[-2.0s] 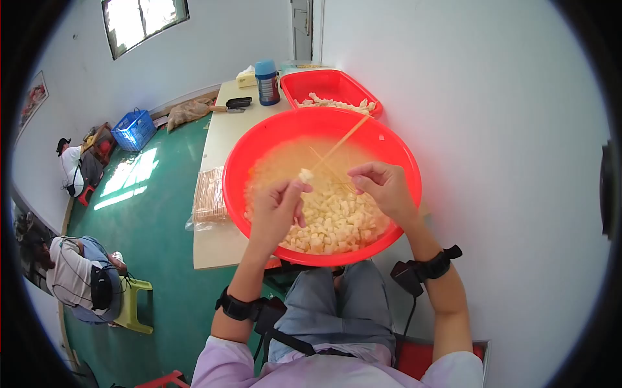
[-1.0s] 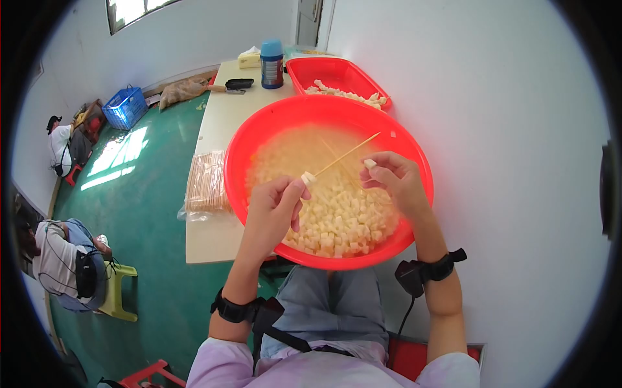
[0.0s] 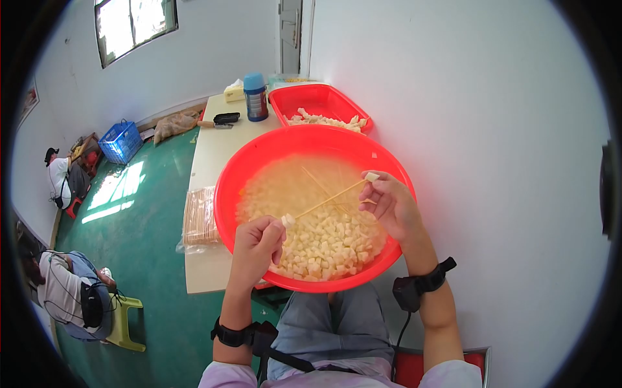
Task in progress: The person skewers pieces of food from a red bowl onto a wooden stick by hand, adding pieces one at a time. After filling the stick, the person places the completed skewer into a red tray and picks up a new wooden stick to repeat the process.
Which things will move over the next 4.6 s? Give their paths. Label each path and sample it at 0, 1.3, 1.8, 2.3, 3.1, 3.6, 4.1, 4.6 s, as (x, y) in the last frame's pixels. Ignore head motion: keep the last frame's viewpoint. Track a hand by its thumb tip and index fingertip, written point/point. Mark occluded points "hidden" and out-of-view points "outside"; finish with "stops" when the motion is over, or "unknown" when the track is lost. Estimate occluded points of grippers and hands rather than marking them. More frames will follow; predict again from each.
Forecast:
wooden skewer with food cubes: (322, 204) (320, 203) (322, 205) (323, 206) (326, 211) (329, 208) (357, 202) (357, 204)
pale food cube: (371, 177) (373, 177) (373, 181) (374, 181) (375, 177) (376, 175) (358, 200) (344, 213)
left hand: (277, 221)/(282, 240) (274, 220)/(280, 241) (276, 222)/(280, 241) (277, 221)/(281, 242) (296, 227)/(301, 234) (298, 223)/(303, 231) (326, 218)/(335, 233) (330, 222)/(336, 228)
right hand: (379, 182)/(366, 175) (384, 178)/(371, 176) (385, 179)/(370, 176) (385, 179)/(371, 176) (383, 180)/(372, 176) (384, 178)/(374, 176) (367, 202)/(353, 198) (353, 209)/(339, 207)

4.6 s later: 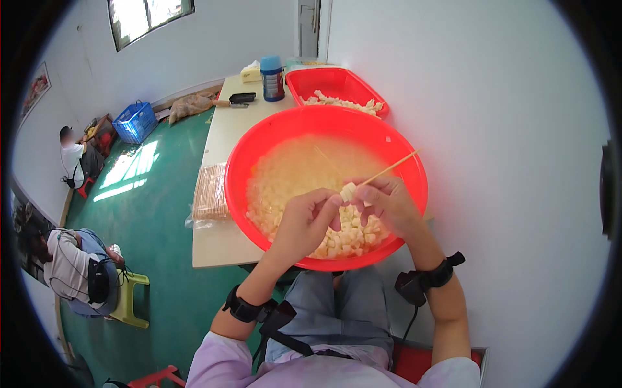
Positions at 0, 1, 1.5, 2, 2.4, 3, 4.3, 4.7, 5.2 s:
wooden skewer with food cubes: (366, 182) (312, 167) (329, 187) (333, 188) (333, 189) (334, 189) (333, 194) (337, 189) (345, 185)
left hand: (338, 198)/(344, 206) (294, 185)/(302, 189) (311, 198)/(310, 206) (314, 200)/(312, 208) (316, 199)/(314, 207) (316, 199)/(316, 205) (318, 203)/(321, 214) (320, 197)/(321, 204) (334, 197)/(330, 194)
right hand: (362, 187)/(349, 185) (346, 201)/(348, 200) (382, 162)/(372, 157) (389, 163)/(375, 159) (389, 164)/(374, 161) (388, 164)/(376, 159) (383, 170)/(370, 165) (385, 166)/(373, 163) (388, 167)/(376, 165)

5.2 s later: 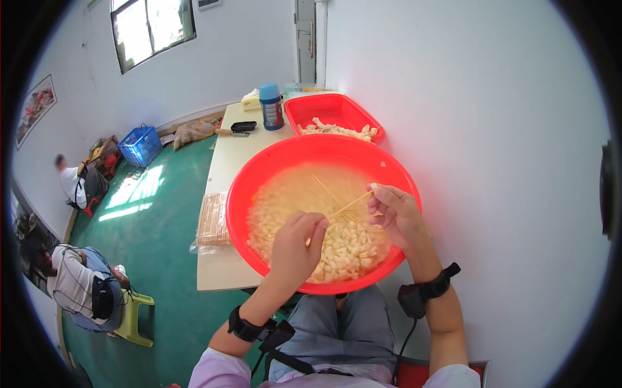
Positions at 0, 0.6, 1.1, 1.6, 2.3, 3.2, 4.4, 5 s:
wooden skewer with food cubes: (336, 213) (339, 212) (340, 213) (341, 215) (338, 217) (345, 217) (284, 187) (285, 186)
pale food cube: hidden hidden (328, 222) (328, 223) (327, 225) hidden (282, 204) hidden
pale food cube: (374, 187) (377, 186) (386, 179) (386, 180) (383, 184) (330, 228) (282, 200) (283, 200)
left hand: (326, 224)/(322, 222) (327, 222)/(323, 218) (317, 231)/(324, 236) (317, 236)/(320, 240) (319, 238)/(321, 240) (326, 234)/(328, 229) (280, 207)/(288, 200) unknown
right hand: (377, 194)/(366, 193) (381, 185)/(372, 182) (394, 178)/(384, 172) (395, 180)/(386, 179) (385, 184)/(381, 189) (337, 227)/(333, 222) (333, 237)/(334, 234) (360, 270)/(370, 253)

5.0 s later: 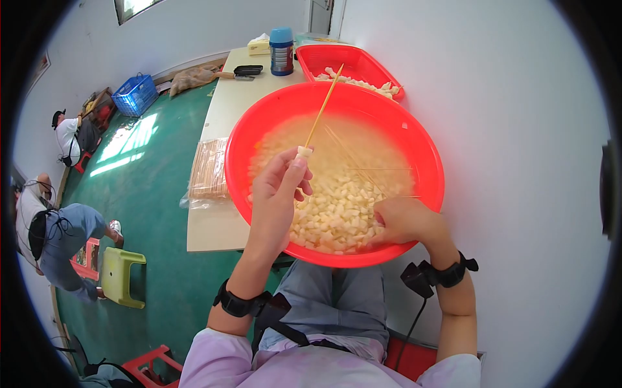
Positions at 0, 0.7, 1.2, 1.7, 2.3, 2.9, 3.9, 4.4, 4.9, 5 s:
wooden skewer with food cubes: (308, 133) (310, 131) (310, 132) (314, 133) (322, 139) (345, 154) (356, 167) stops
pale food cube: (303, 150) (303, 150) (304, 151) (306, 151) (310, 154) (326, 168) hidden hidden hidden hidden
pale food cube: hidden hidden hidden hidden hidden (400, 135) (413, 140) (413, 141) (410, 143) (407, 140)
right hand: (376, 240)/(388, 222) (350, 188)/(343, 176) (355, 183)/(349, 179) (348, 210)/(339, 196) (356, 180)/(358, 176) (410, 140)/(396, 133) (423, 136)/(408, 135) stops

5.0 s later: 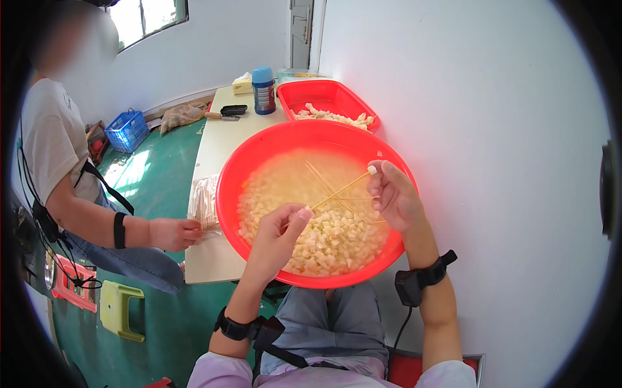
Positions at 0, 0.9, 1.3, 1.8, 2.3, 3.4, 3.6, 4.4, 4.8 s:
wooden skewer with food cubes: (327, 200) (335, 199) (333, 201) (333, 203) (333, 202) (341, 204) (344, 203) (329, 196) (288, 165)
pale food cube: hidden (319, 209) (319, 210) (319, 213) (319, 210) (324, 215) (327, 215) (315, 208) (281, 179)
pale food cube: hidden (324, 207) (324, 206) (325, 209) (324, 207) (330, 211) (333, 211) (319, 204) (283, 175)
pale food cube: (372, 170) (385, 162) (379, 167) (377, 167) (378, 171) (362, 187) (366, 189) (322, 201) (285, 171)
left hand: (306, 213)/(312, 214) (304, 217)/(310, 231) (306, 218)/(307, 225) (307, 219)/(313, 232) (306, 219)/(308, 226) (313, 222)/(318, 232) (314, 222)/(317, 235) (302, 214)/(313, 227) (271, 198)/(285, 207)
right hand: (386, 165)/(372, 166) (393, 163)/(384, 163) (387, 167)/(380, 167) (385, 168)/(375, 169) (386, 167)/(375, 167) (368, 182)/(358, 188) (372, 183)/(361, 187) (329, 194)/(322, 201) (339, 196)/(347, 206)

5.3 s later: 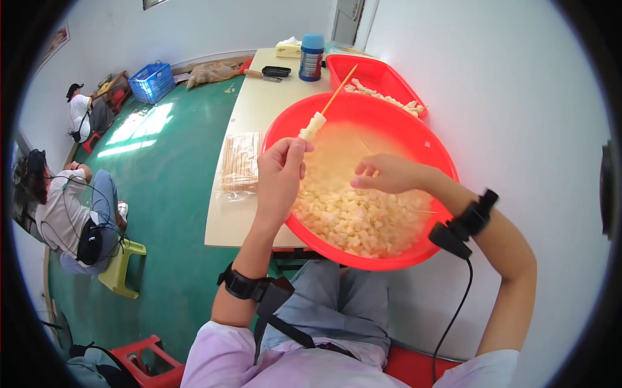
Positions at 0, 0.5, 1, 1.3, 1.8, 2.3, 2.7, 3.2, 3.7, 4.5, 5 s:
wooden skewer with food cubes: (322, 113) (319, 112) (326, 117) (329, 117) (331, 120) (341, 128) (393, 157) (399, 177) (398, 180) (396, 181) (405, 186)
pale food cube: (313, 126) (311, 125) (317, 130) (319, 130) (321, 132) (331, 137) (379, 166) (380, 183) (380, 186) (378, 185) (389, 193)
pale food cube: (316, 122) (314, 121) (320, 126) (322, 126) (324, 129) (334, 134) (383, 163) (384, 181) (385, 184) (383, 184) (394, 191)
pale food cube: (319, 117) (317, 117) (323, 121) (325, 122) (328, 125) (338, 130) (388, 160) (389, 180) (390, 183) (388, 184) (398, 189)
pale food cube: hidden hidden hidden hidden hidden hidden (423, 169) (445, 164) (446, 165) (442, 167) (404, 186)
left hand: (301, 142)/(311, 152) (299, 138)/(308, 151) (303, 143)/(311, 155) (304, 143)/(312, 155) (307, 145)/(315, 159) (316, 150)/(320, 162) (361, 176)/(365, 190) (362, 187)/(362, 202) (362, 190)/(363, 204) (361, 190)/(360, 196) (371, 198)/(373, 213)
right hand: (355, 184)/(361, 176) (311, 205)/(312, 182) (380, 242)/(369, 220) (394, 207)/(386, 193) (411, 199)/(406, 190) (390, 198)/(393, 192) (429, 169)/(422, 167) (455, 163)/(443, 159) (454, 166)/(446, 161) (448, 169)/(439, 163) (412, 188)/(398, 182)

